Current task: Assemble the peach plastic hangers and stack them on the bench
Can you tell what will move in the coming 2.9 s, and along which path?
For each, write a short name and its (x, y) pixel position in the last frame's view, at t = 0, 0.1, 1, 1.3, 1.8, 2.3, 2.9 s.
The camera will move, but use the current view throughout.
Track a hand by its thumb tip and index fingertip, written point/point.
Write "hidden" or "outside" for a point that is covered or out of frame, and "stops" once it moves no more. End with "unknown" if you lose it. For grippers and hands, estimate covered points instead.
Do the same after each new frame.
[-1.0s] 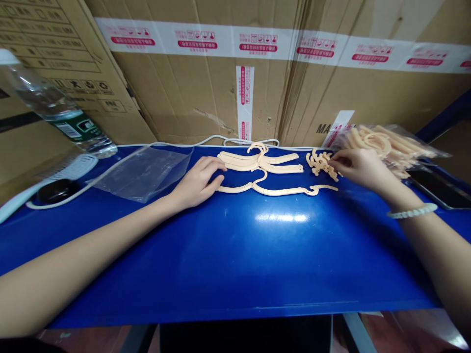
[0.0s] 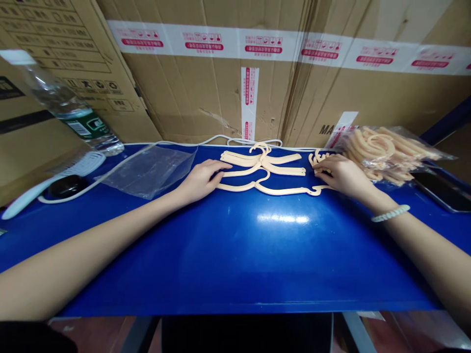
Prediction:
peach plastic hanger body with hook: (263, 165) (263, 164) (264, 161) (264, 154) stops
small peach hanger end piece: hidden hidden (338, 147) (325, 140) (345, 156) (328, 162) (328, 161)
left hand: (224, 172)/(232, 169) (225, 173)/(231, 169) (229, 169)/(226, 168) (228, 167)/(223, 164) (223, 167)/(217, 164) stops
right hand: (315, 172)/(311, 171) (315, 172)/(310, 172) (338, 144)/(338, 146) (341, 140)/(338, 144) (316, 161)/(318, 162) (306, 168)/(315, 170) (307, 173)/(320, 172)

